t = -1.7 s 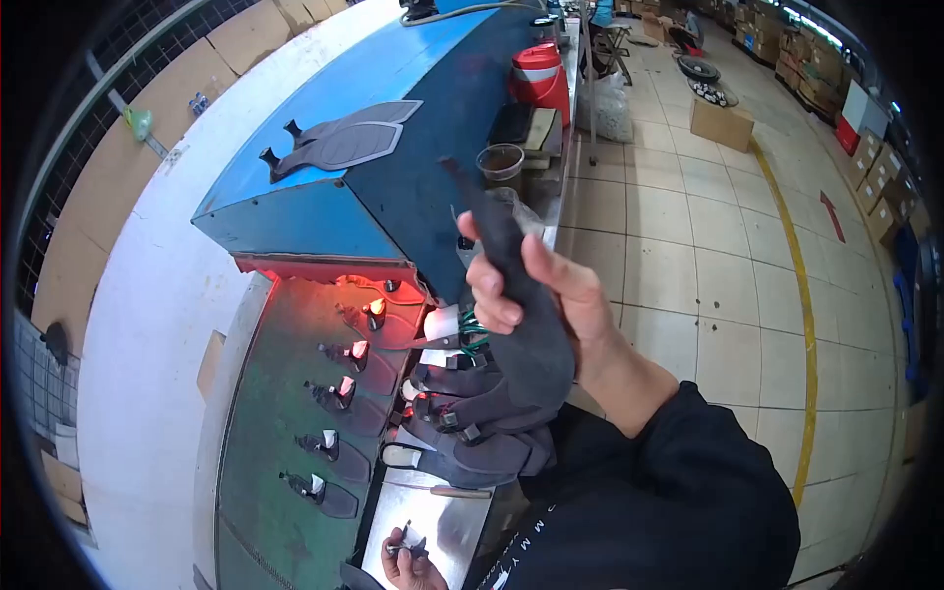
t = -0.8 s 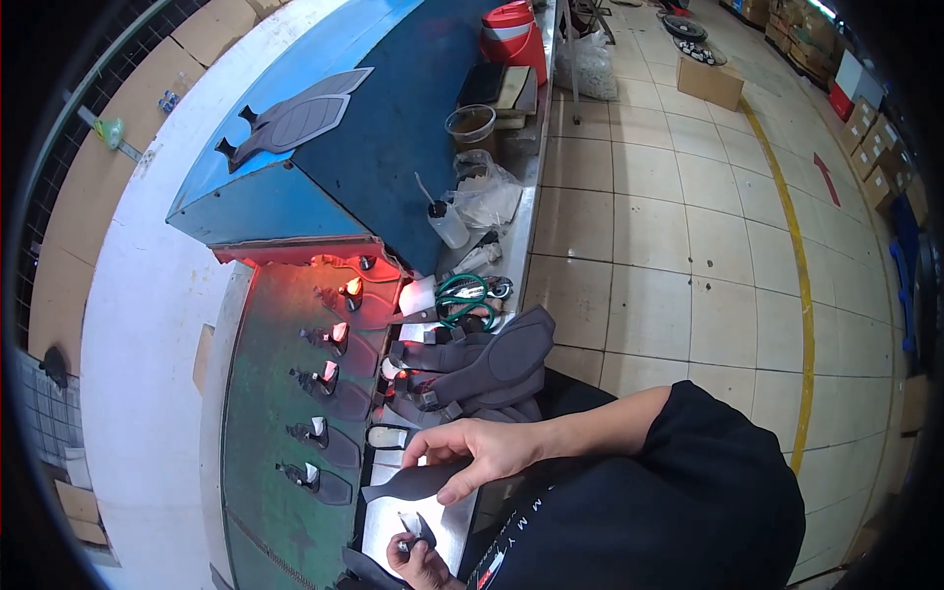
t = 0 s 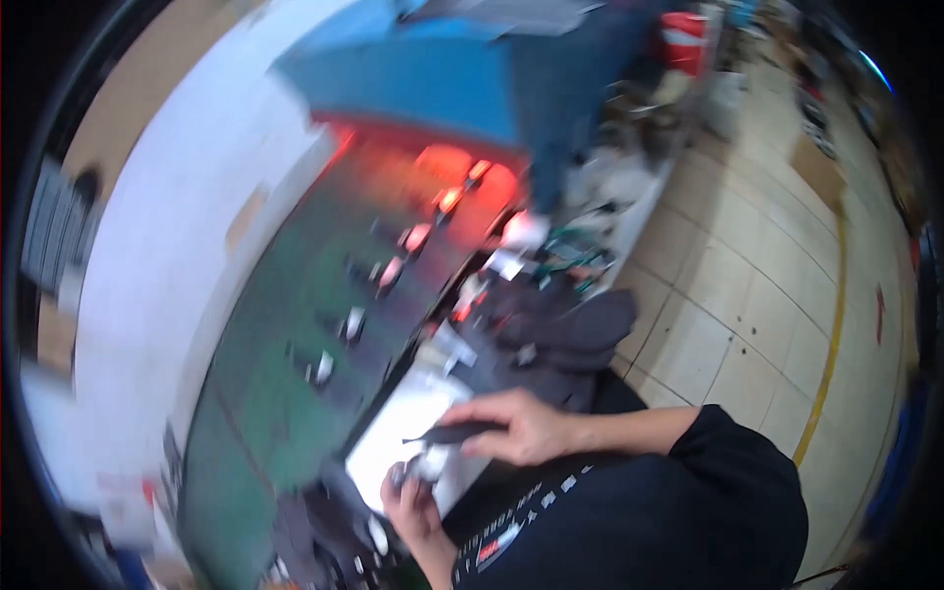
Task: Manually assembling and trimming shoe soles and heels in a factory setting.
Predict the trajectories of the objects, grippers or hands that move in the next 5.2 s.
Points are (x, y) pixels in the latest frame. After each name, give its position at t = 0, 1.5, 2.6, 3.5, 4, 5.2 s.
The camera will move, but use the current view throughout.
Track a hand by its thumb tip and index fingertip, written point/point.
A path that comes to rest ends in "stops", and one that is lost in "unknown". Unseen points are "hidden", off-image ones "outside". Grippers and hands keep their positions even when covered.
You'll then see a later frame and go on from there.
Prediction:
black shoe sole: (465, 432) (457, 457) (472, 452) (473, 463) (468, 461) (473, 474)
black shoe heel: (417, 469) (424, 470) (445, 467) (443, 468) (440, 474) (454, 494)
left hand: (411, 476)/(398, 459) (434, 484)/(416, 464) (443, 479)/(435, 452) (449, 482)/(441, 451) (439, 484)/(437, 454) (453, 483)/(458, 476)
right hand: (471, 452)/(447, 422) (473, 465)/(443, 452) (467, 461)/(447, 445) (485, 480)/(466, 470) (478, 478)/(465, 474) (462, 476)/(465, 462)

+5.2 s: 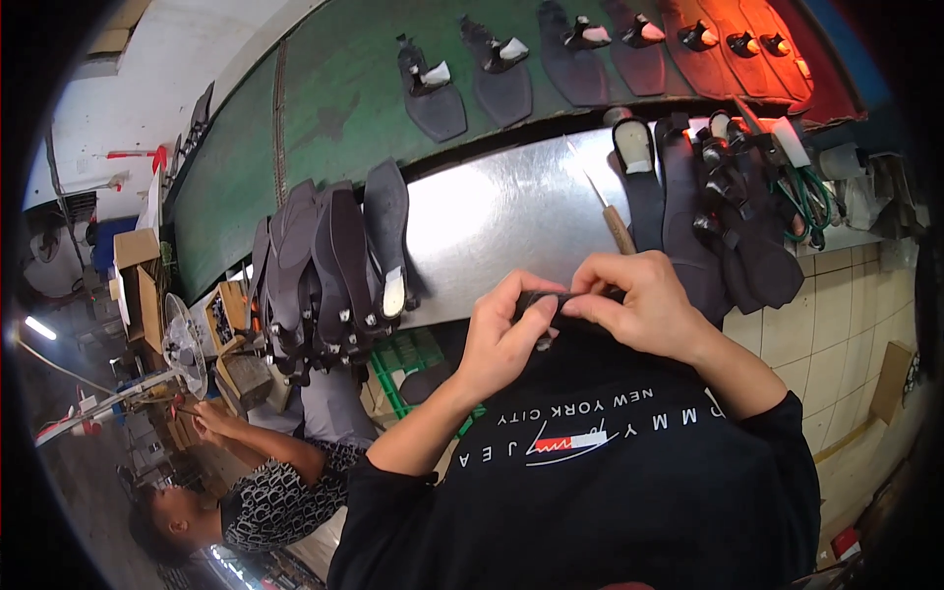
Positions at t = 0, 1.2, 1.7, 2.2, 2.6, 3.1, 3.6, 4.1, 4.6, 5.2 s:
black shoe sole: (583, 310) (509, 140) (584, 164) (570, 184) (603, 190) (493, 135) (253, 285) hidden hidden hidden
black shoe heel: (543, 316) (479, 263) (500, 251) (493, 265) (495, 266) (475, 256) (261, 348) hidden hidden hidden
black shoe sole: (432, 100) (432, 100) (432, 100) (432, 100) (432, 100) (432, 100) (432, 100) (432, 100) (409, 107) (554, 172)
black shoe heel: (426, 78) (426, 78) (426, 78) (426, 78) (426, 78) (426, 78) (426, 78) (426, 78) (416, 98) (508, 172)
wooden-handled awl: (608, 211) (509, 271) (548, 270) (576, 258) (533, 287) (533, 269) (533, 251) (568, 190) (594, 180) hidden
left hand: (549, 302)/(556, 295) (465, 227)/(482, 221) (448, 219)/(491, 217) (427, 232)/(510, 241) (431, 227)/(505, 235) (413, 219)/(463, 230) (236, 342)/(232, 328) (363, 126)/(325, 109) (423, 103)/(410, 103) (470, 181)/(468, 146)
right hand: (574, 305)/(588, 290) (529, 282)/(510, 217) (565, 286)/(545, 240) (580, 264)/(569, 279) (549, 300)/(544, 293) (525, 323)/(526, 323) (551, 260)/(555, 270) (597, 221)/(569, 197) (595, 218)/(590, 195) (582, 203)/(589, 188)

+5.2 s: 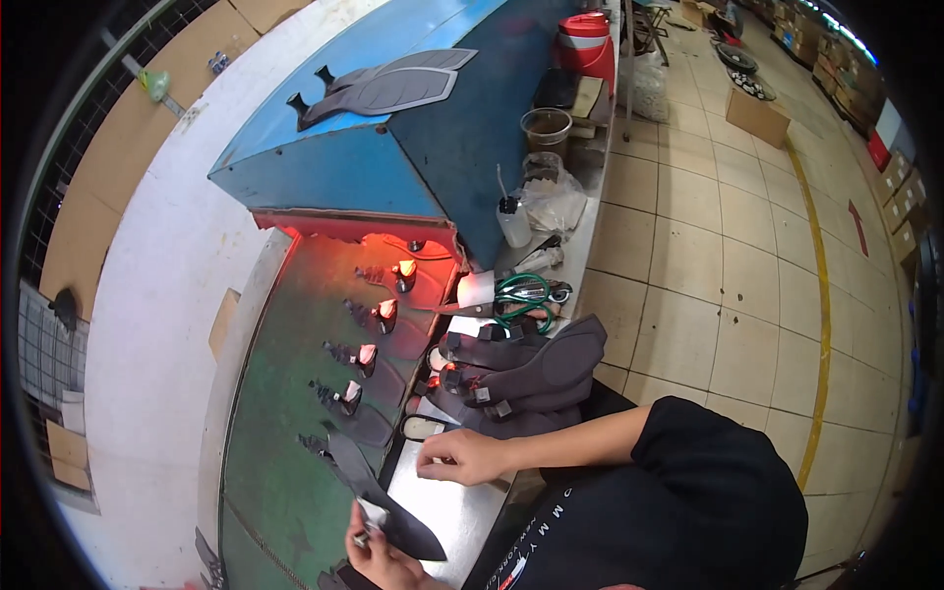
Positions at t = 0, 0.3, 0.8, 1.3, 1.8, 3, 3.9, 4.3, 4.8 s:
black shoe sole: (383, 504) (424, 502) (439, 486) (441, 526) (438, 524) (442, 522) (453, 512) (456, 512) (463, 520)
black shoe heel: (367, 524) (418, 526) (423, 523) (413, 542) (412, 541) (421, 538) (432, 528) (437, 525) (439, 531)
left hand: (371, 531)/(353, 518) (420, 524)/(403, 504) (434, 530)/(412, 515) (433, 547)/(412, 534) (434, 545)/(412, 531) (442, 540)/(418, 526) (450, 537)/(429, 515) stops
right hand: (436, 479)/(432, 467) (414, 512)/(413, 482) (465, 501)/(436, 472) (470, 521)/(435, 515) (466, 518)/(435, 511) (467, 518)/(429, 513) (467, 516)/(434, 508) (467, 513)/(454, 516) (484, 528)/(466, 522)

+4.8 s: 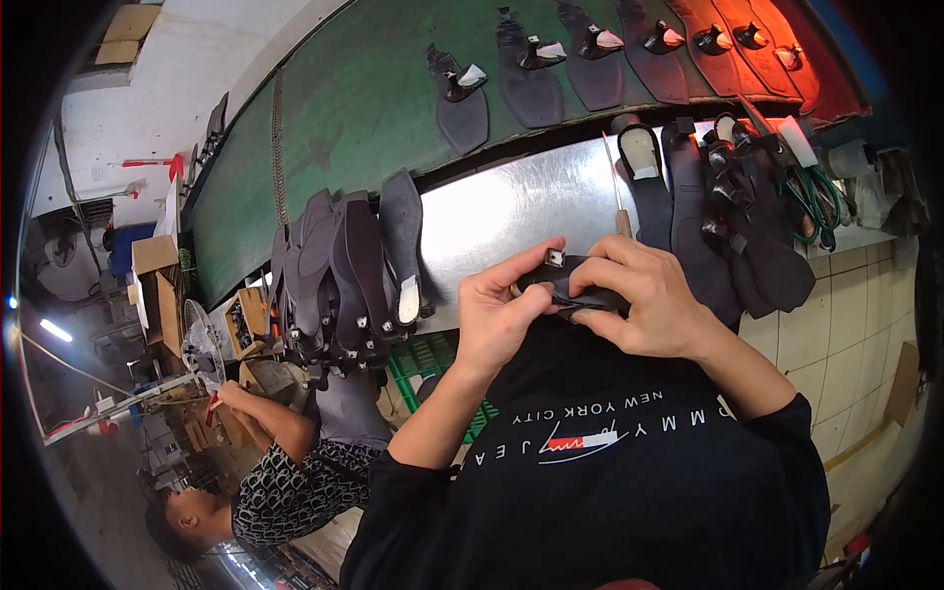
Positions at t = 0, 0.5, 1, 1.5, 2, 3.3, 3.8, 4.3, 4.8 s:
black shoe sole: (590, 288) (591, 281) (582, 288) (588, 302) (552, 272) (561, 188) (573, 192) (576, 176) (374, 152)
black shoe heel: (552, 271) (546, 267) (546, 294) (547, 307) (439, 315) (505, 289) (489, 282) (494, 269) (374, 284)
wooden-handled awl: (621, 212) (621, 212) (621, 212) (621, 212) hidden (560, 261) (567, 265) (523, 314) (567, 249)
left hand: (547, 287)/(553, 245) (538, 279)/(549, 240) (541, 279)/(563, 255) (560, 288)/(569, 282) (451, 300)/(454, 285) (478, 246)/(508, 250) (420, 257)/(497, 254) (432, 238)/(493, 238) (302, 279)/(352, 256)
right hand: (591, 316)/(589, 292) (587, 306)/(586, 291) (590, 292)/(605, 279) (584, 299)/(601, 289) (615, 212)/(612, 204) (567, 284)/(545, 246) (566, 273)/(550, 270) (539, 321)/(537, 320) (521, 325)/(522, 327)

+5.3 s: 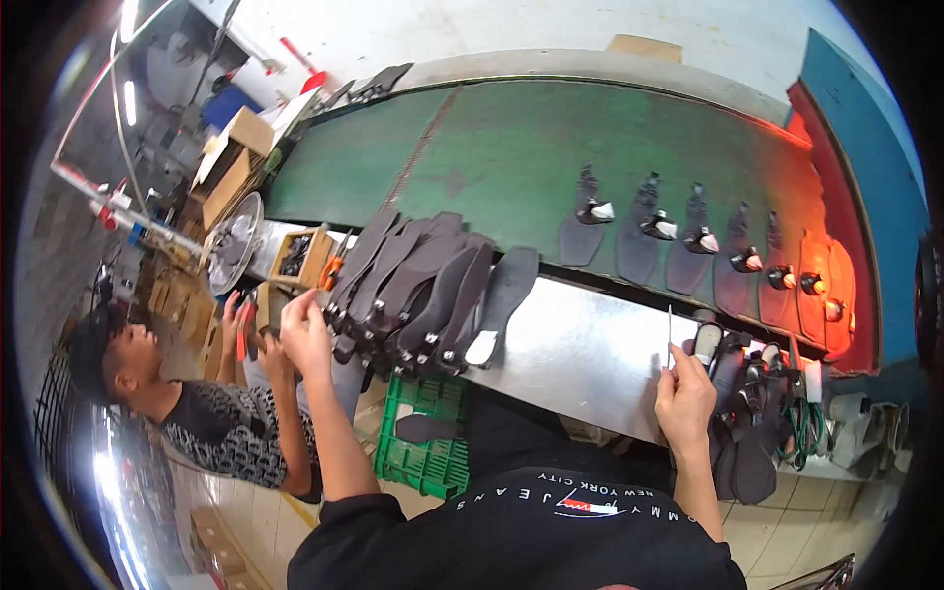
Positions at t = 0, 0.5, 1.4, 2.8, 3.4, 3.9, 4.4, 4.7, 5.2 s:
black shoe sole: (581, 230) (579, 223) (702, 386) (622, 422) (627, 422) (626, 415) (622, 421) stops
black shoe heel: (594, 212) (586, 210) (615, 377) (591, 403) (602, 407) (610, 396) (605, 394) (602, 391) (590, 410)
wooden-handled awl: (670, 354) (661, 382) hidden (680, 384) stops
left hand: (314, 298)/(313, 291) (592, 209)/(578, 199) (608, 381)/(621, 362) (588, 414)/(612, 387) (589, 414)/(621, 394) (595, 402)/(624, 371) (599, 401)/(621, 375) (596, 399)/(619, 374) (598, 391)/(619, 386)
right hand: (670, 373)/(673, 346) (660, 374)/(666, 356) (695, 409)/(719, 395) (632, 437)/(642, 401) (632, 432)/(642, 399) (633, 425)/(635, 413) (619, 439)/(628, 421) (621, 435)/(628, 420) (631, 423)/(644, 410)

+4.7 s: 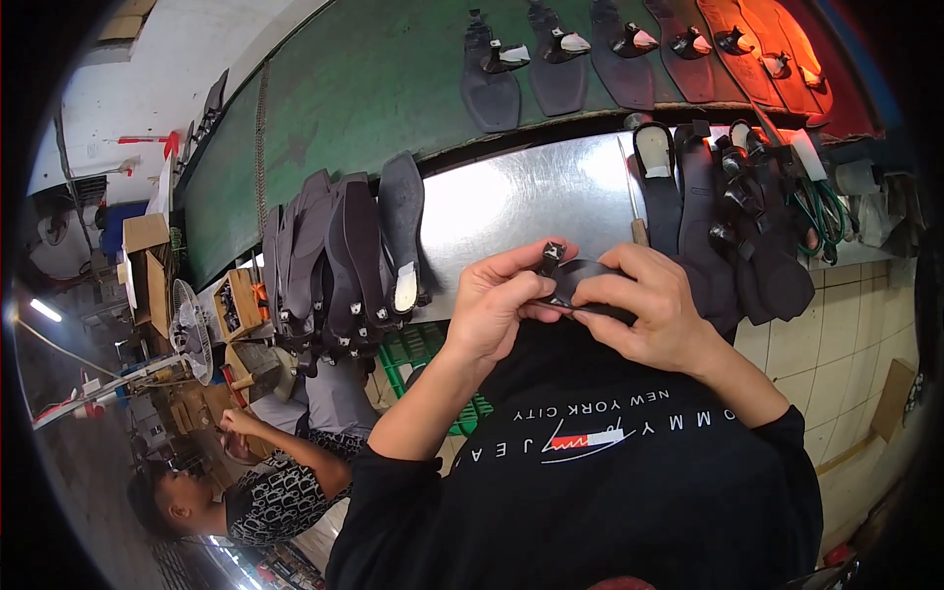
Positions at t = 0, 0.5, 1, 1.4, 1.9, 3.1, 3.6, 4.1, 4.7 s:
black shoe sole: (593, 286) (589, 296) (593, 308) (588, 313) (531, 289) (560, 179) (553, 172) (568, 172) (416, 120)
black shoe heel: (552, 267) (548, 297) (556, 309) (548, 314) (458, 306) (513, 288) (475, 263) (469, 245) (463, 229)
wooden-handled awl: (637, 220) (637, 220) (637, 220) (637, 220) hidden (561, 263) (560, 275) (521, 267) hidden
left hand: (544, 285)/(558, 242) (538, 277)/(565, 255) (564, 291)/(575, 281) (556, 301)/(561, 295) (462, 283)/(467, 270) (487, 239)/(518, 244) (426, 229)/(469, 229) (406, 214)/(465, 208) (422, 203)/(439, 207)
right hand: (593, 315)/(591, 296) (595, 298)/(602, 277) (594, 301)/(607, 295) (587, 309)/(595, 301) (568, 263)/(585, 235) (573, 273)/(551, 248) (530, 255)/(521, 265) (522, 280)/(530, 273) (506, 328)/(508, 318)

